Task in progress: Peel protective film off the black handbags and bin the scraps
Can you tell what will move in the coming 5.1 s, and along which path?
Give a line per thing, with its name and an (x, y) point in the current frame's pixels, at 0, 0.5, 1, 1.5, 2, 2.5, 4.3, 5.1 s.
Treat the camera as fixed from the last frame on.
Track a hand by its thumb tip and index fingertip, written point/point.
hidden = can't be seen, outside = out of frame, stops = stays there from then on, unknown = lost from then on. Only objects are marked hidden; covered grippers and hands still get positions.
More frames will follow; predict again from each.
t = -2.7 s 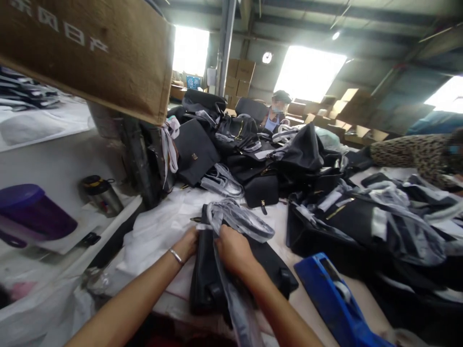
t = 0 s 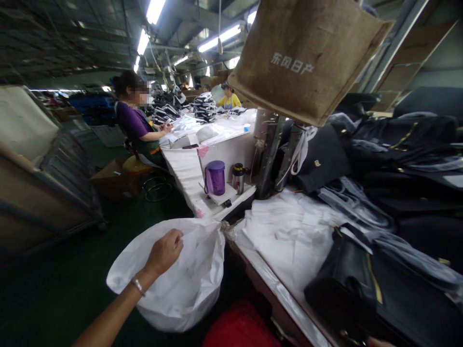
black handbag with gold zipper: (369, 294) (369, 294) (369, 294) (425, 326) (405, 309) (413, 300) (428, 310) hidden
white protective foam sheet: hidden outside (285, 283) (319, 236) (386, 229) (402, 255) (414, 248) hidden
left hand: (183, 241)/(185, 242) (285, 297)/(291, 304) (294, 281)/(291, 270) (328, 234)/(326, 228) (405, 241)/(409, 241) (419, 240)/(435, 248) (435, 251)/(430, 265) unknown

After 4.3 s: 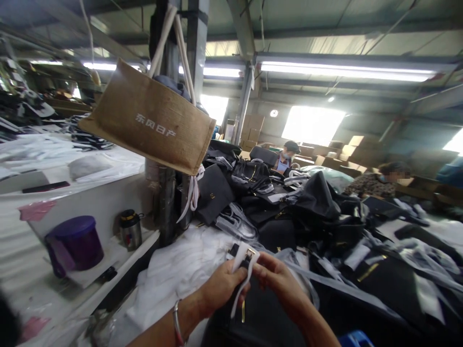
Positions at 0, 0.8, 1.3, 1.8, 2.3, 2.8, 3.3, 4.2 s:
black handbag with gold zipper: (257, 316) hidden hidden hidden (279, 344) (269, 338) (268, 336) (278, 343)
white protective foam sheet: (243, 270) hidden hidden hidden (257, 280) (253, 279) (251, 279) (258, 284)

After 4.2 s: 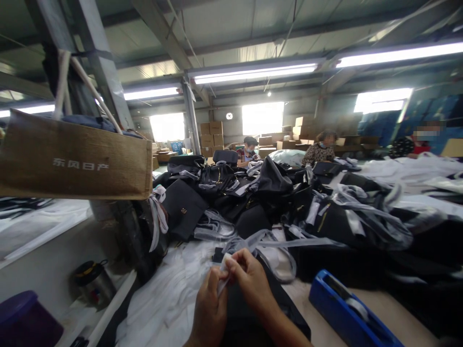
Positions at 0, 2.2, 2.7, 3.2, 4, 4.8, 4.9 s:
black handbag with gold zipper: (253, 310) (252, 313) (252, 313) (252, 313) (245, 312) (247, 316) (247, 321)
white protective foam sheet: (225, 270) hidden hidden (230, 279) (226, 274) (220, 273) (218, 276)
right hand: (228, 259)/(232, 265) outside outside (285, 311)/(277, 307) (239, 271)/(237, 254) (222, 262)/(223, 267) (220, 260)/(222, 267)

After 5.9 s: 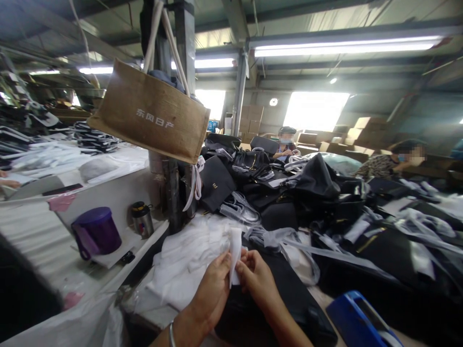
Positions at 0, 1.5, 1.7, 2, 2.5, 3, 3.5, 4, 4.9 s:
white protective foam sheet: (235, 255) (248, 254) (248, 255) (249, 256) (251, 259) (246, 256) (252, 253) (246, 257) (247, 256)
piece of clear tape: hidden hidden hidden hidden hidden outside hidden hidden (251, 258)
left hand: (234, 253)/(244, 249) (258, 263)/(251, 269) (260, 264)/(251, 279) (261, 266)/(250, 280) (264, 266)/(254, 278) (253, 263)/(249, 274) (257, 261)/(252, 271) (251, 268)/(252, 269) (247, 258)/(248, 265)
right hand: (237, 259)/(242, 263) (243, 250)/(248, 250) (306, 281)/(302, 276) outside outside outside unknown

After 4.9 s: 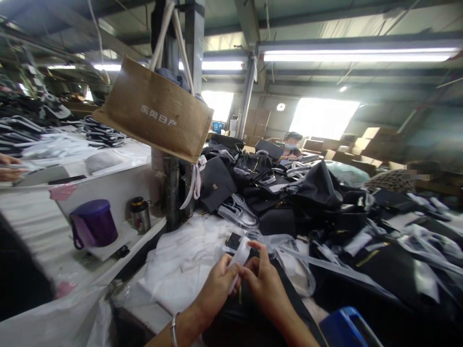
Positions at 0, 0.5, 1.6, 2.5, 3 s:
black handbag with gold zipper: (253, 308) (256, 304) (263, 311) (265, 316) (276, 316)
left hand: (239, 262)/(239, 269) (230, 254)/(240, 256) (235, 257)/(239, 266) (232, 262)/(240, 265) (235, 267)/(239, 256)
right hand: (245, 268)/(248, 245) (236, 261)/(233, 258) (237, 267)/(236, 261) (237, 245)/(241, 257) (234, 272)/(232, 274)

